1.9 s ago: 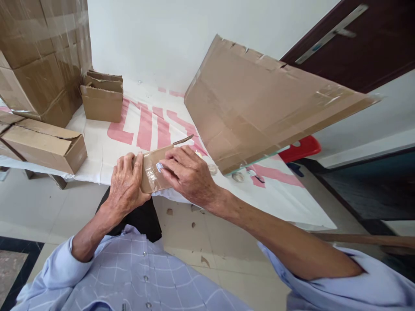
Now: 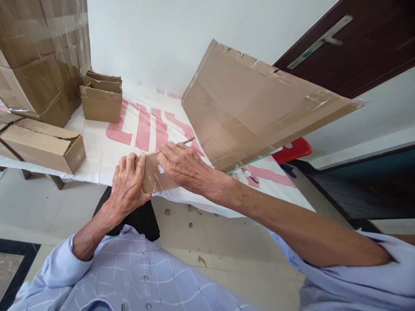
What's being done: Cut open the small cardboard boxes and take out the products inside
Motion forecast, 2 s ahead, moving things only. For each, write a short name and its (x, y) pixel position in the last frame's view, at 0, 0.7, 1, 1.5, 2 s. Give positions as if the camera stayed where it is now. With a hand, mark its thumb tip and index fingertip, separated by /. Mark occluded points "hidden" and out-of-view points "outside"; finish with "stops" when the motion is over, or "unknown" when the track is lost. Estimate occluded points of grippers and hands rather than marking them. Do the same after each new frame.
right hand: (172, 158)/(161, 164) (165, 159)/(163, 167) (167, 158)/(163, 166) (166, 159)/(163, 168) (163, 161)/(163, 169)

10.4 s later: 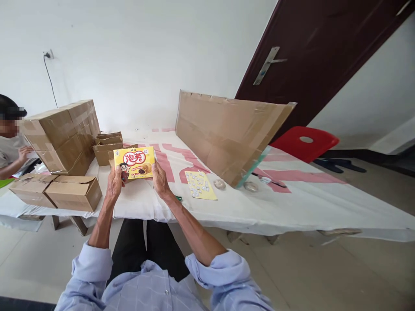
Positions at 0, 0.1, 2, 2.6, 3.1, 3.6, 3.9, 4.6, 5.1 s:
small brown cardboard box: (128, 146) (128, 146) (133, 165) (114, 163) (113, 158) (111, 153) stops
small brown cardboard box: (73, 193) (73, 193) (73, 193) (73, 193) (73, 193) (73, 193) (73, 193) (122, 191) (133, 193)
yellow snack box: (134, 162) (133, 161) (109, 162) hidden hidden hidden hidden hidden hidden
green utility knife: (178, 199) (178, 199) (178, 199) (178, 199) (166, 191) stops
left hand: (120, 163)/(122, 172) (118, 163)/(122, 170) (104, 153)/(98, 147) (127, 175)/(121, 176) unknown
right hand: (153, 162)/(144, 155) (153, 161)/(144, 153) (147, 167)/(148, 168) (130, 171)/(128, 163) (168, 195)/(166, 191) (169, 198)/(168, 195) stops

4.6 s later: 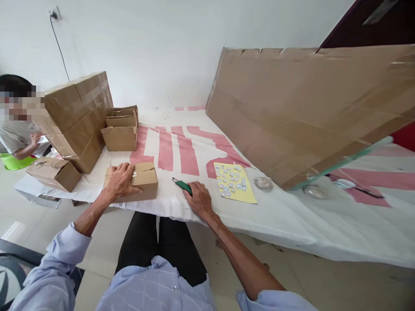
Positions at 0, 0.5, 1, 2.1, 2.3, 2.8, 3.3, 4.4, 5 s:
small brown cardboard box: (133, 181) (144, 186) (144, 188) (145, 188) (145, 188) (146, 186) (144, 187) (145, 164) (145, 164)
green utility knife: (183, 186) (185, 186) (179, 171) (173, 167) (193, 167) hidden hidden (187, 184) (187, 184)
strip of clear tape: hidden hidden hidden hidden hidden hidden hidden (202, 201) (220, 209)
left hand: (139, 192)/(136, 168) (127, 183)/(121, 173) (128, 187)/(122, 180) (134, 197)/(126, 175) (134, 196)/(128, 178) (135, 194)/(125, 173) (137, 198)/(126, 172) (208, 206)/(208, 200) (232, 218)/(219, 205)
right hand: (185, 190)/(184, 187) (187, 190)/(186, 188) (182, 177)/(179, 179) (169, 168)/(166, 168) (187, 171)/(189, 171) (168, 174)/(167, 179) (151, 178)/(152, 182) (207, 207)/(201, 219) (235, 212)/(218, 222)

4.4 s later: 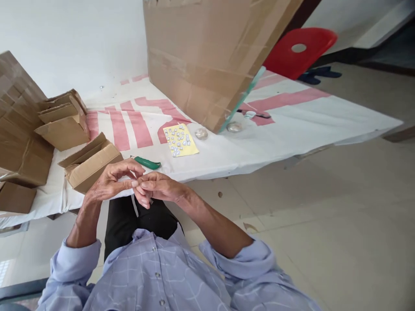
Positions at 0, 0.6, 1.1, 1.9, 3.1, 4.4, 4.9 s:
strip of clear tape: (138, 181) (152, 181) (148, 176) (171, 162) (202, 161) (190, 170) (185, 167)
left hand: (140, 184)/(143, 177) (157, 187)/(153, 177) (155, 175)/(144, 180) (171, 160)/(166, 165) (198, 159)/(185, 161) (189, 163)/(185, 169) (184, 166)/(183, 171)
right hand: (141, 185)/(144, 195) (160, 180)/(157, 192) (159, 173)/(146, 181) (170, 165)/(163, 167) (214, 163)/(201, 158) (195, 175)/(189, 183) (180, 168)/(178, 172)

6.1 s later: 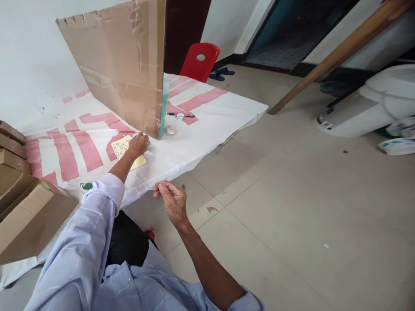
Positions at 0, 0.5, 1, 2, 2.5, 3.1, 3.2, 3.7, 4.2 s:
crumpled ball of clear tape: (146, 140) (146, 135) (132, 192) (86, 238) (75, 257) (62, 276) (61, 280) (72, 295) (74, 296)
strip of clear tape: (156, 187) (155, 183) (141, 195) (95, 233) (79, 246) (67, 260) (70, 258) hidden hidden
left hand: (144, 144)/(148, 144) (146, 141)/(149, 134) (134, 207)/(137, 179) (91, 241)/(94, 208) (80, 257)/(94, 233) (58, 278)/(78, 241) (60, 282)/(78, 246) (49, 303)/(84, 267) (64, 303)/(87, 271)
right hand: (158, 182)/(154, 189) (159, 178)/(155, 184) (148, 196)/(142, 199) (97, 252)/(103, 240) (79, 258)/(88, 251) (70, 270)/(78, 264) (71, 268)/(76, 265) (82, 266)/(80, 268) (80, 276)/(79, 271)

